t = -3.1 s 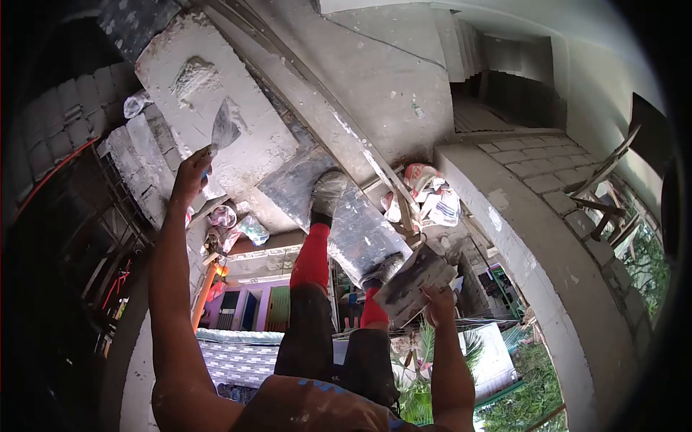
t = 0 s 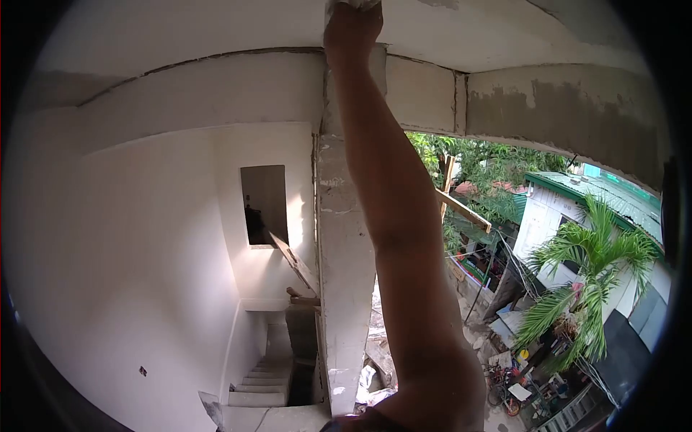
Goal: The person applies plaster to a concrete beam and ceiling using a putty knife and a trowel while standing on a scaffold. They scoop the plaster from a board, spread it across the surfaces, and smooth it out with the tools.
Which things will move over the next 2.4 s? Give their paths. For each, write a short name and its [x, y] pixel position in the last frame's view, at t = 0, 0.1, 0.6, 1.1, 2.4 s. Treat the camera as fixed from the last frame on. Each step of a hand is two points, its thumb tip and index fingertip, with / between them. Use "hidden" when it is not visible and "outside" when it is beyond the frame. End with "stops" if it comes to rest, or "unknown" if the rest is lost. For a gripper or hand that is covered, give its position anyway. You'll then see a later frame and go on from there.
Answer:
wide putty knife with blue handle: [212, 411] [211, 382] [339, 202] [403, 191] [225, 297]
rectangular plastering trowel: [353, 5] [335, 35] [390, 216] [469, 227] [528, 14]
left hand: [224, 427]/[224, 425] [222, 405]/[223, 403] [319, 225]/[316, 241] [389, 230]/[389, 227] [216, 334]/[209, 322]
right hand: [342, 17]/outside [328, 42]/[338, 24] [392, 249]/[385, 212] [475, 237]/[474, 223] [528, 23]/[541, 5]

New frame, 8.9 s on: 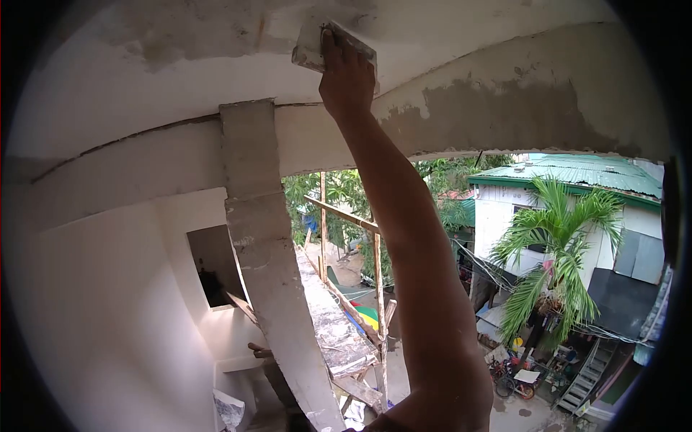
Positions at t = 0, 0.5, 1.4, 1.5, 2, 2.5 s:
wide putty knife with blue handle: [229, 414] [220, 421] outside outside outside outside
rectangular plastering trowel: [334, 54] [324, 13] outside outside outside [305, 429]
left hand: outside/[226, 431] outside outside outside outside outside
right hand: [336, 63]/[332, 35] [315, 28]/outside outside outside outside [302, 422]/[300, 429]

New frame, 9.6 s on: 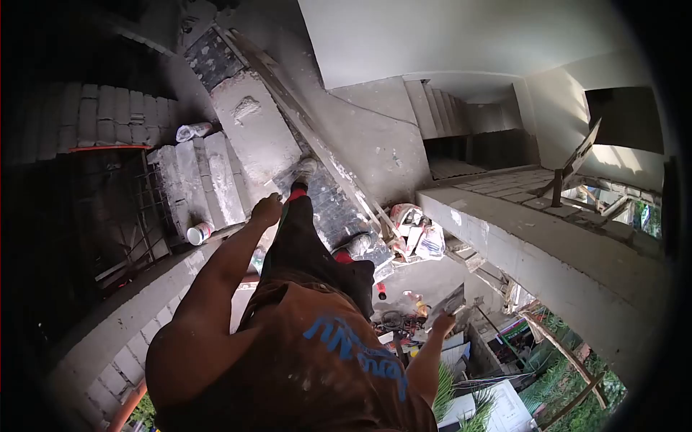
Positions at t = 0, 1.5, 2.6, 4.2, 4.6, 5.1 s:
wide putty knife with blue handle: hidden [255, 124] [273, 191] [394, 184] [456, 251] [475, 277]
rectangular plastering trowel: [446, 307] [342, 194] [315, 194] [479, 298] outside hidden
left hand: [281, 202]/[278, 197] [254, 135]/[253, 134] [252, 229]/[252, 207] [365, 178]/[349, 182] [437, 236]/[421, 231] unknown
right hand: [440, 308]/[445, 306] [340, 200]/[343, 198] [336, 197]/[316, 179] [473, 315]/[480, 298] outside unknown

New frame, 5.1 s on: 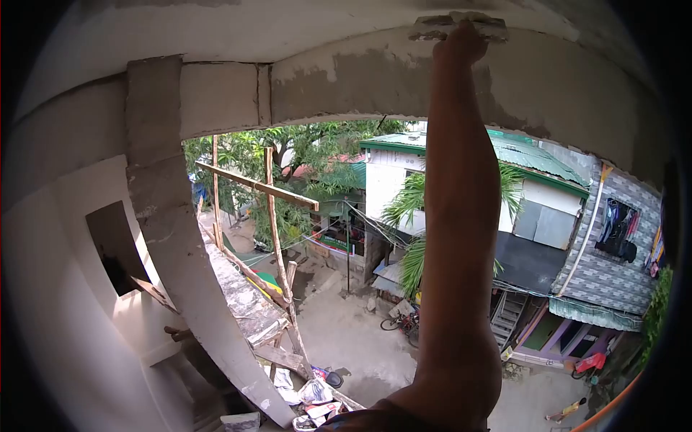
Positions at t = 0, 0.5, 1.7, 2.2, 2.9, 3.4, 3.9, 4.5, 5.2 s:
wide putty knife with blue handle: [237, 428] [238, 409] hidden hidden hidden hidden hidden hidden hidden
rectangular plastering trowel: [367, 137] [380, 12] outside outside hidden hidden hidden outside hidden

